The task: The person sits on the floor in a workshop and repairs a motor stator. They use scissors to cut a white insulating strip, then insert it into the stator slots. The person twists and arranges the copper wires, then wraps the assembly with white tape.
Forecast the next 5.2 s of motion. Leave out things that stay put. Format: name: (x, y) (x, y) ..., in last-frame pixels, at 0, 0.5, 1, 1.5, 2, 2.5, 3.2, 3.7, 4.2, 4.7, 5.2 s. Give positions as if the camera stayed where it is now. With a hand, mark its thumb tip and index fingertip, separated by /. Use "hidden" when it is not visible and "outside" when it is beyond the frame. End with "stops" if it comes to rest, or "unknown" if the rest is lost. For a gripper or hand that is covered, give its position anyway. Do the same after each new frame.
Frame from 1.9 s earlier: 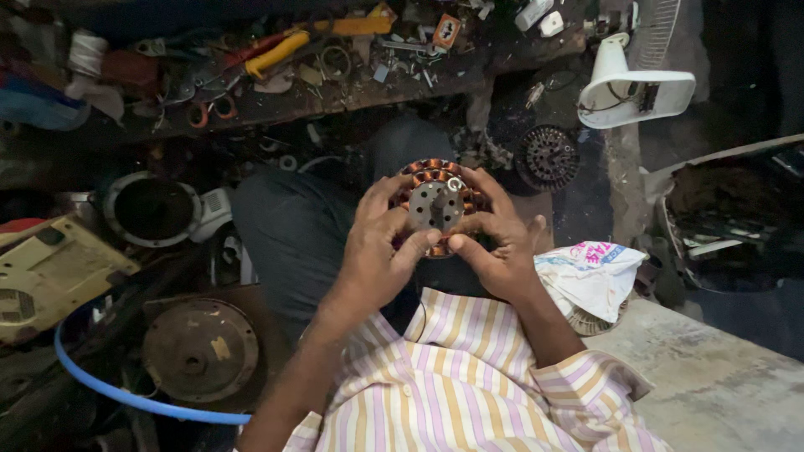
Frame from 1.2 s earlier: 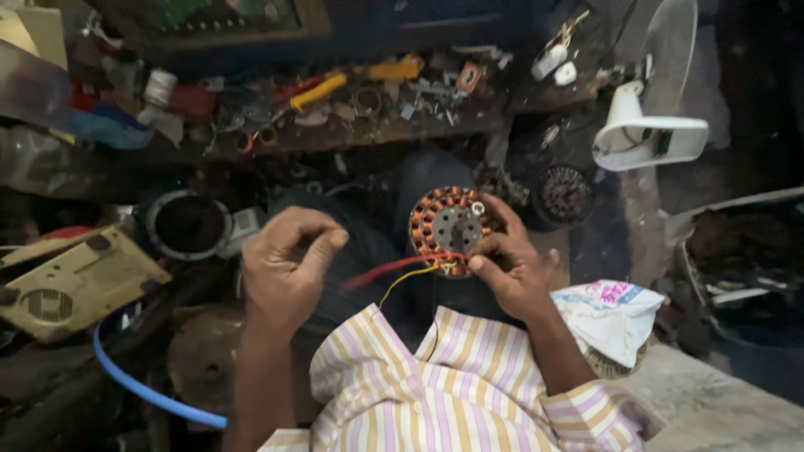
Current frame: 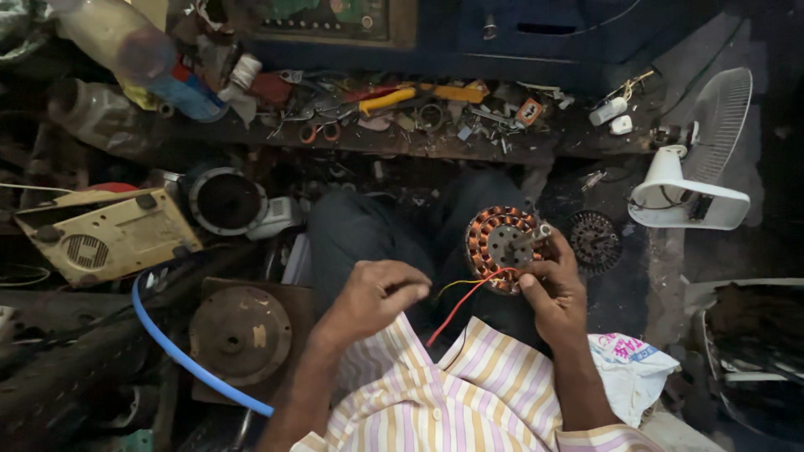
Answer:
round motor stator with copper windings: (506, 249) (507, 245) (502, 248) (504, 245) (503, 246) (501, 258) (501, 258) (504, 239) (504, 239) (509, 235) (512, 233)
orange-handled scissors: (319, 127) (319, 127) (322, 131) (325, 137) (310, 151) (480, 171) (562, 183) hidden hidden hidden hidden
left hand: (423, 289)/(425, 279) (339, 167)/(331, 156) (326, 134)/(326, 125) (331, 141)/(322, 132) (315, 157)/(307, 147) (469, 204)/(469, 187) (479, 137)/(482, 125) (565, 133)/(555, 94) (566, 131)/(556, 97) (549, 106)/(548, 91) (562, 121)/(553, 93)
right hand: (524, 278)/(521, 273) (521, 281)/(524, 265) (518, 283)/(522, 266) (521, 280)/(525, 263) (522, 282)/(526, 265) (606, 167)/(590, 147) (573, 168)/(560, 168) (524, 227)/(530, 214) (517, 226)/(527, 214) (524, 221)/(534, 209) (525, 222)/(537, 207)

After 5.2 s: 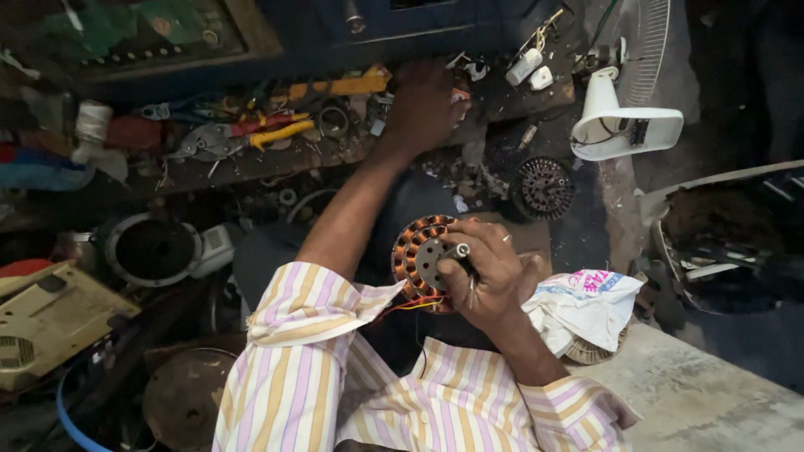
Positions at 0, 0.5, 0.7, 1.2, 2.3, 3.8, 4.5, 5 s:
orange-handled scissors: hidden (494, 313) (497, 313) (505, 314) (426, 326) (440, 345) (442, 318) (425, 328)
long white insulating sleeve: hidden (363, 173) (383, 269) (424, 270) (431, 279) (474, 310) (447, 271) (419, 277)
left hand: (467, 107)/(451, 77) (367, 192)/(362, 162) (388, 267)/(386, 255) (369, 255)/(366, 249) (411, 292)/(407, 273) (415, 305)/(419, 299) (371, 283)/(377, 279) (403, 287)/(401, 274)
right hand: (434, 261)/(446, 235) (514, 300)/(483, 275) (413, 345)/(410, 315) (504, 283)/(489, 261) (422, 355)/(413, 302) (452, 385)/(420, 323) (445, 352)/(433, 298) (421, 358)/(410, 311)

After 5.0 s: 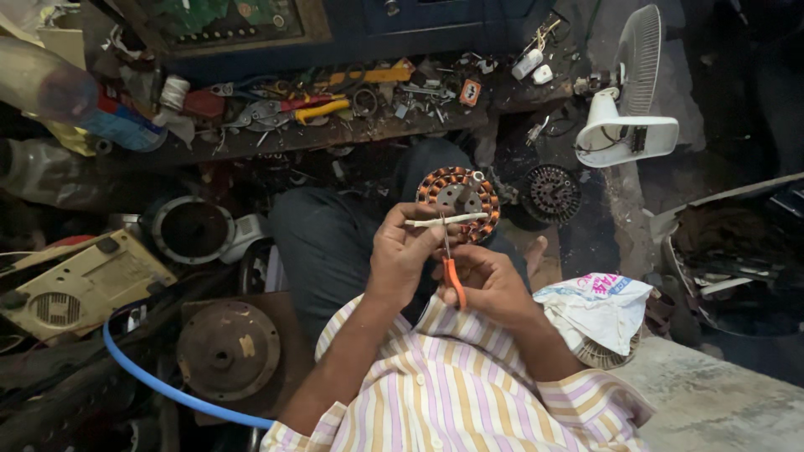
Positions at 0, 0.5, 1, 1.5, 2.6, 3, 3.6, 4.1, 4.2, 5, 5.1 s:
long white insulating sleeve: (448, 220) (471, 223) (480, 220) (485, 228) (484, 228) (480, 226) (479, 229) (477, 234) (477, 233) (472, 221) (466, 218)
left hand: (434, 228)/(432, 216) (440, 226)/(438, 221) (440, 227)/(447, 224) (442, 227)/(445, 225) (439, 230)/(443, 229) (433, 228)/(440, 226) (433, 231)/(437, 227) (432, 231)/(436, 227) (432, 232)/(436, 228) (406, 221)/(411, 221) (403, 221)/(409, 218)
right hand: (446, 295)/(437, 257) (449, 296)/(442, 263) (469, 295)/(445, 256) (474, 290)/(449, 260) (469, 290)/(446, 260) (467, 290)/(443, 260) (463, 292)/(441, 262) (458, 290)/(438, 263) (458, 290)/(438, 264) (458, 300)/(447, 261) (453, 298)/(445, 260)

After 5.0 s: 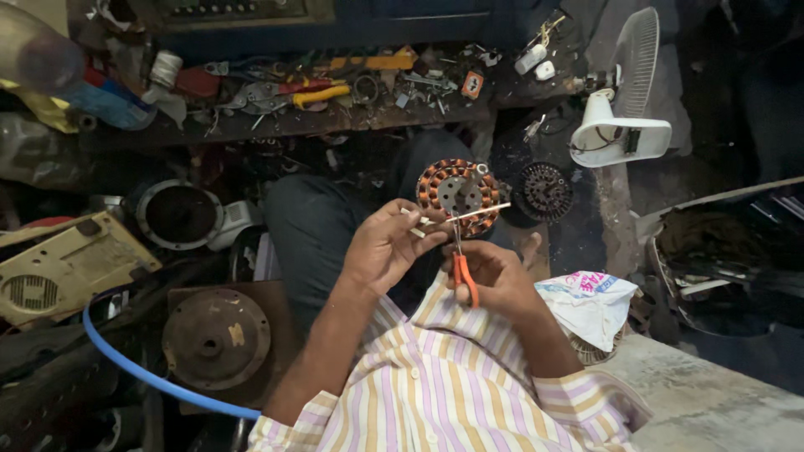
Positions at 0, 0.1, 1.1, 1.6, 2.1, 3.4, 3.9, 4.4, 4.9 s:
orange-handled scissors: (461, 265) (459, 263) (457, 259) (463, 268) (466, 274) (486, 338) (487, 320) (502, 323) (502, 323)
long white insulating sleeve: (477, 212) (471, 209) (472, 217) (480, 226) (486, 236) (482, 106) hidden hidden hidden
short white sleeve piece: (411, 213) (413, 214) (428, 211) (435, 225) (440, 228) hidden hidden hidden (486, 234)
left hand: (409, 210)/(415, 210) (406, 210)/(413, 207) (435, 214)/(437, 210) (441, 228)/(446, 225) (448, 234)/(453, 229) (431, 80)/(438, 79) unknown
right hand: (459, 292)/(449, 252) (454, 289)/(446, 251) (480, 278)/(440, 251) (487, 292)/(448, 259) (485, 301)/(449, 266) (499, 353)/(506, 349) (511, 355)/(512, 349) (520, 287)/(524, 268) (487, 246)/(486, 228)

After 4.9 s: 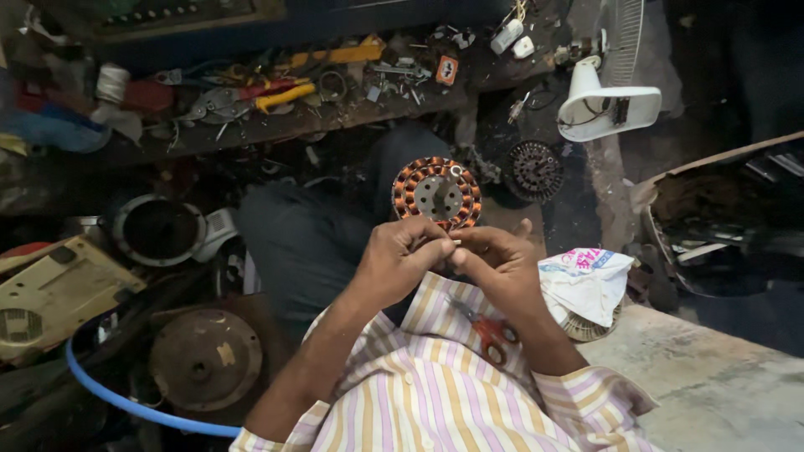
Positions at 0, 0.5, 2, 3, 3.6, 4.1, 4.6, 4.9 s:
short white sleeve piece: (455, 242) (449, 232) (460, 236) (483, 217) (484, 215) (502, 208) (499, 207) (496, 211)
left hand: (448, 243)/(446, 247) (437, 237)/(438, 222) (445, 241)/(444, 233) (372, 261)/(360, 254) (333, 245)/(328, 238) (443, 229)/(441, 219) (471, 238)/(469, 229) (467, 234)/(466, 228)
right hand: (458, 254)/(456, 235) (466, 235)/(462, 229) (455, 241)/(456, 231) (482, 221)/(491, 196) (480, 223)/(489, 194) (499, 217)/(500, 191) (499, 214)/(495, 197) (491, 219)/(495, 201)

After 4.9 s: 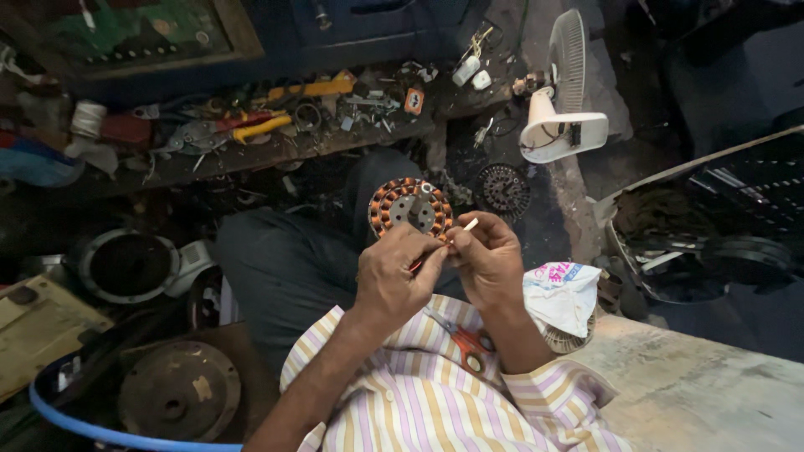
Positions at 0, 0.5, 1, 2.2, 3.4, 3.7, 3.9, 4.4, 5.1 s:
short white sleeve piece: (467, 227) (463, 233) (467, 234) (457, 231) (402, 245) (397, 247) (406, 247) hidden hidden
left hand: (441, 248)/(439, 243) (445, 240)/(443, 239) (451, 249)/(447, 241) (435, 260)/(431, 250) (391, 243)/(386, 239) (382, 245)/(380, 241) (397, 247)/(391, 238) (401, 253)/(412, 236) (392, 242)/(405, 228)
right hand: (463, 234)/(466, 218) (464, 236)/(465, 225) (464, 240)/(465, 231) (446, 241)/(449, 232) (421, 257)/(425, 246) (427, 254)/(432, 242) (425, 253)/(430, 242) stops

